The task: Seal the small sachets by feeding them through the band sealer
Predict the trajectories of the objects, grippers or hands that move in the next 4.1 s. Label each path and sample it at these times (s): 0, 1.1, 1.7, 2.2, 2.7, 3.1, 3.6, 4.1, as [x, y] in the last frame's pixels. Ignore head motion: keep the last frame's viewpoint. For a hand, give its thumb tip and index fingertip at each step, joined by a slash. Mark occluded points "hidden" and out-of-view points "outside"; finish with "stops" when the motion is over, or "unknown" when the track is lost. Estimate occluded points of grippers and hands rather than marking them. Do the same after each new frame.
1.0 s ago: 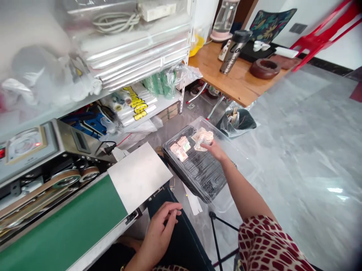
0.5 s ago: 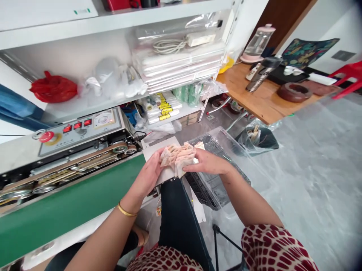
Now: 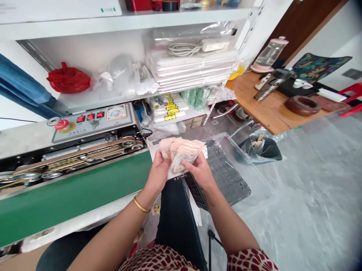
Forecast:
stack of small sachets: [181, 152] [182, 154] [136, 183] [114, 209] [105, 209] [103, 216] [102, 218] [105, 208]
small printed sachet: hidden hidden hidden hidden [136, 172] [143, 160] [143, 152] [69, 185]
left hand: [173, 155]/[171, 147] [184, 168]/[177, 147] [144, 193]/[151, 177] [123, 227]/[135, 206] [107, 219]/[119, 191] [103, 228]/[115, 194] [103, 229]/[114, 196] [104, 221]/[114, 188]
right hand: [182, 162]/[186, 146] [179, 166]/[183, 147] [149, 173]/[146, 165] [119, 184]/[126, 180] [131, 178]/[133, 168] [137, 168]/[142, 161] [138, 156]/[144, 157] [108, 191]/[112, 188]

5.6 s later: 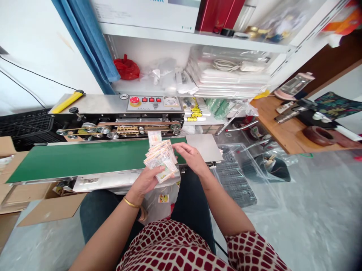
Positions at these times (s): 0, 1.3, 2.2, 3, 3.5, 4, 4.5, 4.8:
stack of small sachets: [162, 160] [162, 162] [164, 160] [163, 156] [162, 162] [164, 158] [164, 156] [168, 156]
small printed sachet: hidden hidden [176, 144] [183, 134] [141, 138] [141, 138] [141, 138] hidden
small printed sachet: hidden hidden hidden hidden [190, 135] [163, 137] stops
left hand: [166, 166]/[167, 150] [165, 167]/[167, 154] [169, 164]/[168, 150] [164, 162]/[164, 152] [167, 162]/[169, 152] [170, 163]/[169, 149] [169, 159]/[171, 147] [172, 159]/[173, 149]
right hand: [178, 146]/[172, 147] [185, 134]/[183, 135] [181, 148]/[177, 148] [185, 134]/[185, 135] [187, 139]/[186, 140] [184, 140]/[181, 141] [173, 157]/[173, 155] [175, 155]/[177, 155]

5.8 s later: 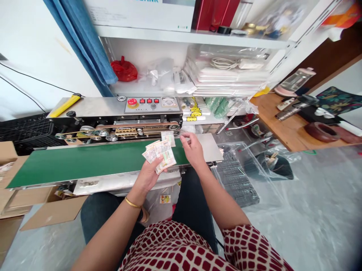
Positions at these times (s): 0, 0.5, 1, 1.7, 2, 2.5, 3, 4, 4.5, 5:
stack of small sachets: [159, 155] [157, 156] [164, 155] [161, 155] [167, 155] [169, 151] [163, 153] [162, 154] [165, 154] [166, 153]
small printed sachet: hidden [187, 137] [160, 138] [160, 138] [160, 138] hidden hidden hidden hidden hidden
small printed sachet: hidden hidden hidden [176, 137] [152, 140] [152, 140] [152, 140] hidden hidden hidden
small printed sachet: hidden hidden hidden hidden hidden hidden [181, 136] [99, 144] [99, 144] hidden
small printed sachet: hidden hidden hidden hidden hidden hidden hidden hidden [186, 141] [161, 138]
left hand: [164, 156]/[163, 149] [162, 156]/[164, 153] [170, 160]/[171, 154] [165, 156]/[166, 152] [172, 158]/[170, 150] [169, 155]/[167, 149] [166, 155]/[164, 151] [166, 152]/[166, 149] [166, 152]/[169, 148] [165, 151]/[168, 147]
right hand: [178, 139]/[179, 137] [186, 140]/[187, 142] [176, 145]/[174, 143] [179, 135]/[181, 136] [173, 151]/[171, 148] [182, 147]/[177, 147] [183, 136]/[185, 139] [176, 143]/[177, 138] [185, 141]/[184, 142] [175, 147]/[174, 145]

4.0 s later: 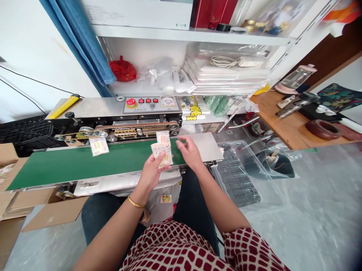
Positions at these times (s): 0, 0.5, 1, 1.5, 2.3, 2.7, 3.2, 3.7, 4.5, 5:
stack of small sachets: hidden hidden hidden hidden [222, 152] [220, 152] [218, 153] [234, 153] [179, 154] [161, 151]
small printed sachet: hidden [186, 141] [160, 138] [160, 138] hidden hidden hidden hidden hidden hidden
small printed sachet: hidden hidden hidden [181, 135] [142, 140] hidden hidden hidden hidden hidden
left hand: [165, 153]/[166, 149] [165, 153]/[168, 148] [164, 151]/[168, 147] [169, 158]/[173, 150] [209, 194]/[212, 193] [212, 183]/[210, 185] [208, 182]/[206, 185] [207, 186]/[207, 186] [182, 162]/[182, 151] [173, 158]/[171, 149]
right hand: [176, 143]/[177, 138] [185, 141]/[184, 142] [175, 147]/[173, 145] [183, 135]/[184, 138] [234, 160]/[234, 158] [219, 156]/[220, 152] [216, 157]/[219, 152] [232, 157]/[234, 155] [186, 154]/[180, 145] [180, 151]/[178, 154]

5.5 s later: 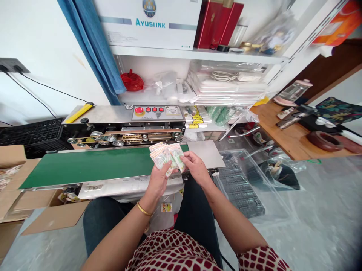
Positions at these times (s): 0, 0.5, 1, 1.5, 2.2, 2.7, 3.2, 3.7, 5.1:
stack of small sachets: [161, 157] [160, 158] [161, 159] [166, 158] [166, 159] [172, 156] [172, 156] [165, 155] [166, 158]
small printed sachet: [176, 156] [182, 142] [146, 146] [146, 146] [146, 146] hidden hidden hidden hidden
small printed sachet: hidden hidden [191, 143] [165, 142] [165, 142] [165, 142] hidden hidden hidden
small printed sachet: hidden hidden hidden hidden [181, 143] [145, 146] [145, 146] [145, 146] hidden
small printed sachet: hidden hidden hidden hidden hidden hidden hidden [180, 155] [128, 147]
left hand: [172, 160]/[170, 153] [166, 162]/[161, 153] [170, 161]/[168, 156] [172, 164]/[172, 157] [171, 162]/[171, 157] [176, 164]/[176, 154] [177, 162]/[176, 154] [174, 159]/[173, 154] [171, 160]/[172, 156]
right hand: [181, 157]/[181, 158] [186, 142]/[187, 140] [189, 146]/[189, 148] [181, 150]/[177, 148] [184, 141]/[185, 142] [180, 157]/[175, 159] [185, 154]/[178, 154] [181, 156]/[177, 158] [185, 143]/[185, 144]

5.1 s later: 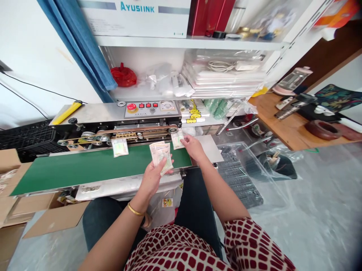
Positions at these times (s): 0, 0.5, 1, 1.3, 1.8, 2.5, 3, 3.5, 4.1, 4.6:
stack of small sachets: hidden hidden hidden hidden hidden hidden hidden [213, 158] [210, 158] [226, 157]
small printed sachet: [178, 140] [140, 145] [140, 145] [140, 145] [140, 145] hidden hidden hidden hidden hidden
small printed sachet: hidden [177, 154] [177, 139] [154, 143] [154, 143] [154, 143] hidden hidden hidden hidden
small printed sachet: hidden hidden hidden hidden [181, 139] [127, 147] [127, 147] hidden hidden hidden
small printed sachet: hidden hidden hidden hidden hidden [182, 139] [148, 143] hidden hidden hidden
left hand: [167, 159]/[168, 154] [170, 158]/[169, 153] [166, 157]/[164, 153] [173, 158]/[170, 151] [163, 156]/[167, 153] [171, 162]/[174, 155] [206, 201]/[212, 195] [204, 200]/[213, 196] [207, 196]/[213, 195] [209, 193]/[219, 189]
right hand: [182, 140]/[182, 140] [177, 153]/[173, 152] [181, 135]/[182, 137] [170, 157]/[165, 154] [183, 136]/[184, 139] [181, 141]/[182, 142] [280, 131]/[283, 127] [218, 162]/[217, 158] [211, 163]/[213, 156] [225, 159]/[226, 155]

